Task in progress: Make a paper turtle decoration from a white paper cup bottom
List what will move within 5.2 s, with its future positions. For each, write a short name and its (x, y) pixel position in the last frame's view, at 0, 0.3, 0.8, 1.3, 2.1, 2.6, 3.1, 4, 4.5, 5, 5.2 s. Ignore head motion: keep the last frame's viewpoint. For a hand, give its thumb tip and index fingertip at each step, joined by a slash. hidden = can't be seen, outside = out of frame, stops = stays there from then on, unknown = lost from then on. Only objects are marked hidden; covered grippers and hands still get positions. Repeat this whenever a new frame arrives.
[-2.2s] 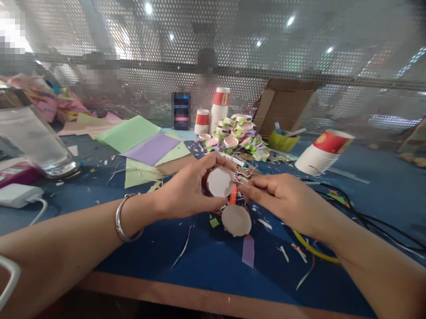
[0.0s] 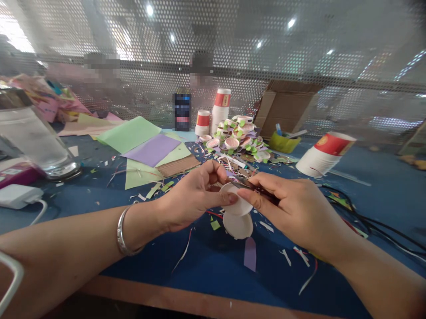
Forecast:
white paper cup bottom: (235, 200) (233, 197) (233, 195) (232, 194) (229, 194) (230, 195) (229, 193) (226, 174) stops
left hand: (241, 196)/(224, 180) (240, 189)/(224, 178) (240, 188)/(222, 176) (238, 185)/(224, 175) (237, 180)/(226, 167) (236, 180)/(227, 168) (240, 183)/(230, 179) (234, 184)/(225, 164) (235, 193)/(227, 162) stops
right hand: (240, 192)/(258, 205) (238, 192)/(258, 204) (241, 190)/(258, 205) (241, 190)/(256, 205) (239, 190)/(251, 205) (240, 189)/(252, 205) (241, 187)/(256, 206) (244, 185)/(251, 195) (241, 188)/(255, 206) (242, 187)/(256, 208) (242, 187)/(252, 206)

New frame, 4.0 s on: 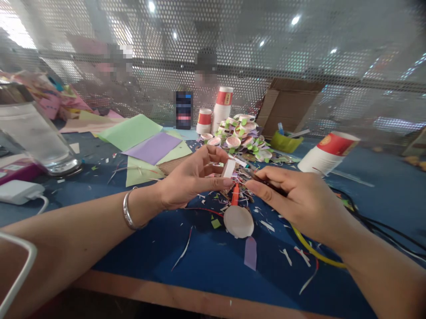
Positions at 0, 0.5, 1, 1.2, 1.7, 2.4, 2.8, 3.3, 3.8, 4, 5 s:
white paper cup bottom: (228, 172) (228, 171) (228, 171) (228, 172) (228, 171) (229, 191) (232, 187) (228, 191) (215, 176) (214, 174) (224, 184)
small metal snips: (262, 182) (261, 185) (260, 186) (260, 186) (260, 186) (263, 182) (265, 184) (260, 179) (254, 178) (252, 181) (254, 182)
left hand: (235, 183)/(226, 162) (237, 192)/(228, 160) (239, 189)/(228, 160) (239, 189)/(227, 160) (237, 188)/(226, 160) (247, 179)/(240, 189) (251, 195)/(245, 190) (246, 198)/(238, 191) (230, 176)/(219, 173) (229, 174)/(214, 173) (244, 183)/(221, 182)
right hand: (245, 184)/(253, 194) (243, 186)/(256, 205) (244, 186)/(257, 206) (243, 186)/(253, 205) (244, 186)/(256, 206) (241, 189)/(247, 184) (241, 186)/(248, 189) (242, 192)/(248, 197) (242, 180)/(245, 190) (238, 183)/(247, 198) (240, 183)/(251, 200)

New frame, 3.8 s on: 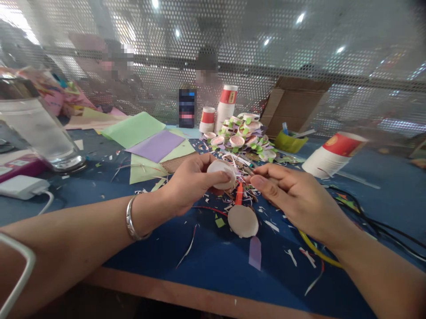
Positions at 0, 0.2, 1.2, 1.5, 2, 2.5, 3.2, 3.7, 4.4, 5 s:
white paper cup bottom: (221, 175) (220, 173) (231, 183) (235, 184) (235, 185) (236, 186) (229, 185) (232, 196) (239, 197) (231, 187)
small metal snips: (261, 177) (259, 180) (261, 181) (263, 180) (266, 181) (266, 181) (270, 173) (265, 186) (270, 185) (285, 167)
left hand: (236, 175)/(224, 172) (236, 172)/(219, 171) (252, 182)/(227, 180) (249, 184)/(229, 182) (246, 179)/(233, 173) (247, 179)/(233, 175) (245, 175)/(231, 175) (258, 188)/(242, 186) (262, 184)/(246, 185) (246, 174)/(235, 176)
right hand: (249, 179)/(251, 189) (244, 182)/(253, 197) (247, 182)/(257, 200) (251, 181)/(266, 202) (252, 182)/(266, 203) (253, 183)/(258, 200) (258, 174)/(260, 190) (244, 188)/(249, 195) (251, 186)/(253, 191) (269, 168)/(272, 176)

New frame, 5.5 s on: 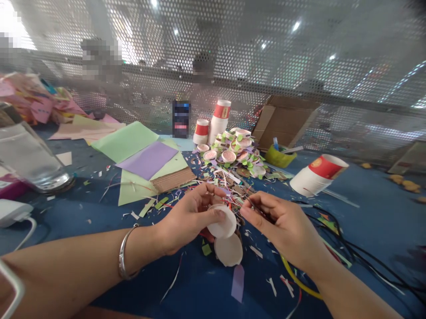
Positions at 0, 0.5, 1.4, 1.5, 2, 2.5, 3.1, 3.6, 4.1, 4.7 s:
white paper cup bottom: (221, 222) (217, 209) (219, 213) (219, 213) (221, 214) (222, 215) (212, 206) (217, 217) stops
small metal snips: (260, 211) (253, 209) (248, 216) (248, 216) (248, 218) (250, 218) (250, 212) (246, 215) (247, 215) (250, 214)
left hand: (231, 211)/(225, 198) (231, 209)/(223, 196) (226, 213)/(222, 202) (227, 214)/(223, 202) (230, 216)/(222, 205) (231, 219)/(222, 205) (224, 201)/(218, 189) (228, 212)/(221, 196) stops
right hand: (241, 208)/(244, 214) (240, 208)/(242, 216) (236, 220)/(245, 232) (236, 221)/(245, 234) (235, 223)/(243, 235) (236, 221)/(242, 232) (236, 214)/(242, 221) (235, 217)/(246, 232) (235, 218)/(248, 235) (238, 214)/(247, 233)

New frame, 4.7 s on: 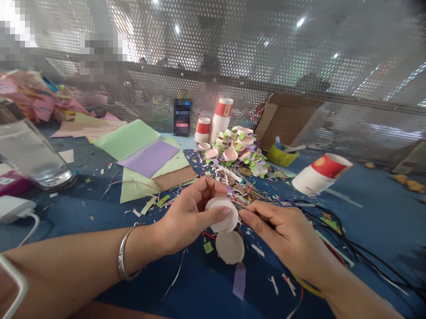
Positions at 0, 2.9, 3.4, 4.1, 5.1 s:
white paper cup bottom: (222, 215) (211, 189) (216, 199) (223, 201) (219, 195)
small metal snips: (253, 212) (217, 217) (245, 193) (244, 193) (240, 200)
left hand: (234, 210)/(222, 195) (227, 203)/(224, 188) (224, 209)/(226, 190) (229, 224)/(229, 193) (215, 207)/(224, 187)
right hand: (240, 212)/(249, 231) (202, 225)/(227, 220) (228, 196)/(235, 202) (230, 198)/(236, 202) (229, 205)/(241, 216)

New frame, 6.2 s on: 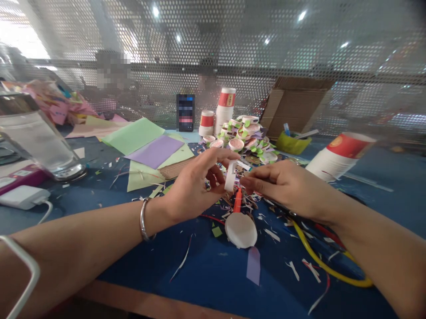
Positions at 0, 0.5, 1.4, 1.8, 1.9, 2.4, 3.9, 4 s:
white paper cup bottom: (230, 175) (231, 175) (232, 178) (234, 179) (234, 179) (233, 178) (239, 182) (239, 181)
small metal snips: (246, 176) (247, 173) (253, 172) (255, 171) (255, 171) (255, 170) (264, 169) (264, 169)
left hand: (228, 189)/(236, 160) (241, 191)/(236, 160) (237, 195)/(232, 165) (237, 198)/(233, 166) (239, 198)/(233, 166) (239, 196)/(230, 165) (249, 206)/(234, 170) (248, 205)/(234, 169)
right hand: (237, 182)/(255, 197) (241, 178)/(261, 192) (243, 173)/(261, 190) (244, 174)/(260, 189) (244, 173)/(260, 189) (244, 173)/(263, 187) (244, 173)/(250, 178) (246, 171)/(250, 177)

